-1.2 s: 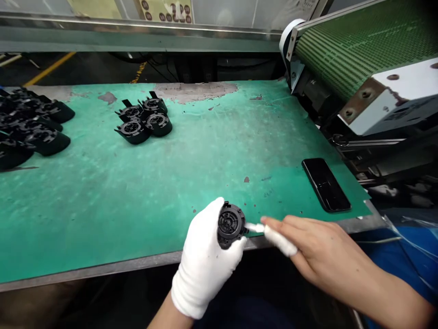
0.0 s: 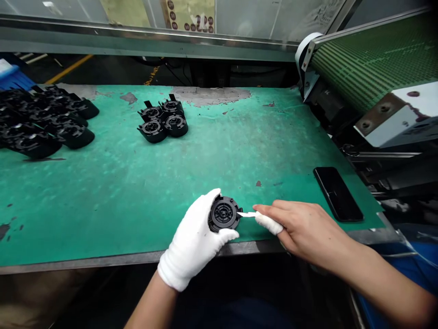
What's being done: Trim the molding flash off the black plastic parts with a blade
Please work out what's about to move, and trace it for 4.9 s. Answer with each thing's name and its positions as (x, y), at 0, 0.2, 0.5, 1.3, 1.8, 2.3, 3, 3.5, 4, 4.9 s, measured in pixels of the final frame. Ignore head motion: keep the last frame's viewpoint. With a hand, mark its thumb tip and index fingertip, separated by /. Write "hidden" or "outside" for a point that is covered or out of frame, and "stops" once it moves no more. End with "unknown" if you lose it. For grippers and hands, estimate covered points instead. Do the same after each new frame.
round black plastic part: (224, 214) (227, 214) (220, 214) (211, 221) (210, 220) (210, 228) (206, 229) (206, 228) (206, 228) (209, 222)
small metal trimming knife: (254, 215) (273, 189) (262, 213) (247, 218) (247, 187) (253, 213) (228, 227) (228, 230) (230, 228) (227, 223)
left hand: (233, 230)/(219, 191) (229, 228)/(220, 190) (214, 224)/(215, 192) (215, 233)/(204, 195) (213, 231)/(205, 195) (206, 240)/(204, 200) (222, 241)/(199, 204) (223, 242)/(200, 205) (222, 237)/(201, 204) (229, 242)/(200, 196)
right hand: (278, 220)/(255, 207) (287, 202)/(271, 191) (277, 226)/(262, 212) (261, 225)/(245, 217) (270, 195)/(253, 186) (267, 222)/(251, 217) (251, 235)/(230, 220) (254, 241)/(230, 224) (255, 246)/(234, 224) (244, 230)/(229, 222)

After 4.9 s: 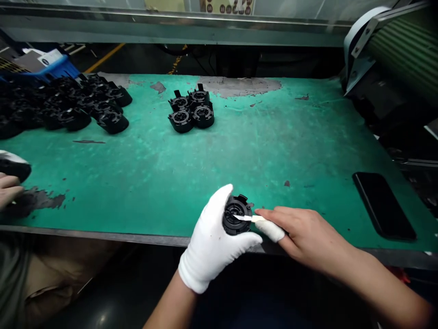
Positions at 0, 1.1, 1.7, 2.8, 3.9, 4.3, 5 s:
small metal trimming knife: (253, 218) (253, 207) (255, 224) (258, 220) (253, 213) (265, 203) (256, 204)
left hand: (256, 237)/(227, 188) (257, 231)/(230, 189) (259, 233)/(230, 190) (258, 235)/(231, 191) (254, 229)/(230, 194) (255, 232)/(236, 220) (257, 231)/(236, 200)
right hand: (272, 227)/(254, 217) (279, 221)/(258, 206) (271, 240)/(262, 242) (285, 231)/(277, 237) (271, 221)/(253, 211) (281, 219)/(260, 204) (274, 208)/(255, 200)

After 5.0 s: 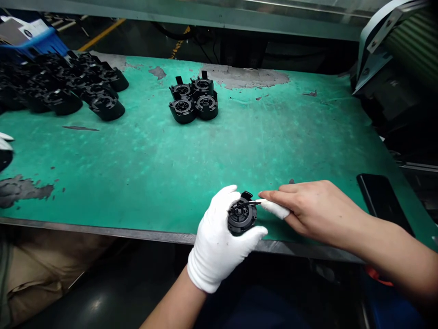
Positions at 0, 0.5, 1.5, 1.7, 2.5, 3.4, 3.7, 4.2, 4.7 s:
round black plastic part: (242, 216) (242, 214) (246, 219) (254, 220) (254, 219) (254, 222) (258, 226) (258, 221) (257, 222)
small metal trimming knife: (260, 202) (261, 222) (266, 197) (274, 198) (280, 230) (272, 196) (282, 221) (279, 218) (281, 229)
left hand: (262, 230)/(241, 197) (262, 229)/(245, 200) (262, 256)/(239, 220) (268, 272)/(242, 232) (272, 239)/(246, 197) (270, 274)/(247, 237) (267, 255)/(236, 212) (274, 242)/(246, 198) (272, 240)/(247, 198)
right hand: (280, 206)/(259, 197) (291, 229)/(263, 221) (272, 215)/(259, 199) (287, 216)/(268, 200) (304, 252)/(278, 232) (276, 214)/(263, 203) (300, 236)/(275, 220) (303, 233)/(279, 216) (301, 247)/(278, 232)

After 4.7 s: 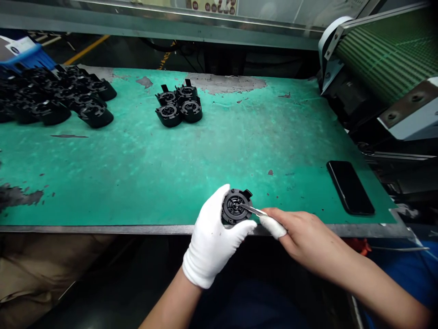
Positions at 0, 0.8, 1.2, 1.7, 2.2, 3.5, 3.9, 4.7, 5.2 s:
small metal trimming knife: (259, 213) (258, 209) (253, 206) (253, 203) (261, 216) (259, 212) (260, 206) (263, 228) (258, 225)
left hand: (249, 221)/(227, 187) (252, 219)/(228, 187) (251, 216)/(232, 188) (247, 213)/(231, 188) (258, 217)/(234, 192) (249, 226)/(239, 180) (249, 222)/(241, 182) (261, 227)/(233, 191) (260, 230)/(234, 192)
right hand: (276, 225)/(257, 216) (272, 217)/(257, 208) (268, 214)/(256, 204) (272, 211)/(257, 200) (278, 222)/(262, 212) (285, 214)/(260, 207) (284, 212)/(264, 202) (282, 241)/(261, 237) (278, 240)/(256, 232)

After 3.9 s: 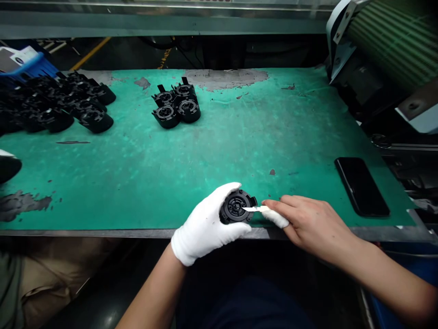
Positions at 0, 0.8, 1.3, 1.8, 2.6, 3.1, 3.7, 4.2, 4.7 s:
round black plastic part: (237, 207) (239, 217) (240, 218) (240, 218) (226, 203) (240, 215) (243, 212) (245, 213) (247, 213)
small metal trimming knife: (260, 209) (263, 233) (258, 230) (259, 228) (274, 214) (267, 215) (263, 208) (259, 209) (256, 203)
left hand: (248, 228)/(239, 186) (260, 234)/(230, 196) (260, 236)/(232, 197) (261, 235)/(235, 197) (225, 209)/(211, 179) (250, 229)/(235, 189) (257, 225)/(236, 189) (257, 221)/(238, 190) (257, 217)/(238, 193)
right hand: (286, 216)/(265, 206) (283, 248)/(262, 243) (279, 246)/(256, 238) (278, 242)/(257, 232) (290, 231)/(268, 220) (284, 219)/(267, 213) (281, 211)/(264, 204) (276, 218)/(262, 208) (275, 213)/(261, 202)

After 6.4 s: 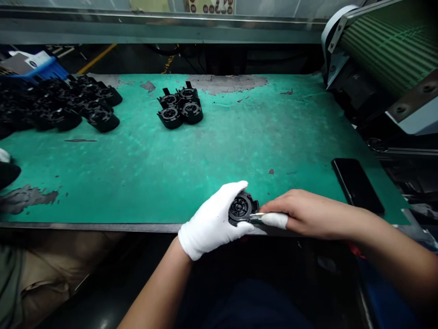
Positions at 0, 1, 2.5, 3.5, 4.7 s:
round black plastic part: (241, 208) (235, 209) (226, 199) (226, 215) (241, 232)
small metal trimming knife: (259, 216) (239, 246) (250, 202) (273, 219) (256, 244)
left hand: (256, 228)/(246, 185) (255, 225)/(214, 188) (243, 207)/(219, 181) (235, 202)/(222, 183) (244, 239)/(237, 222)
right hand: (276, 221)/(265, 226) (238, 251)/(233, 274) (268, 206)/(251, 199) (257, 231)/(249, 198) (258, 245)/(246, 252)

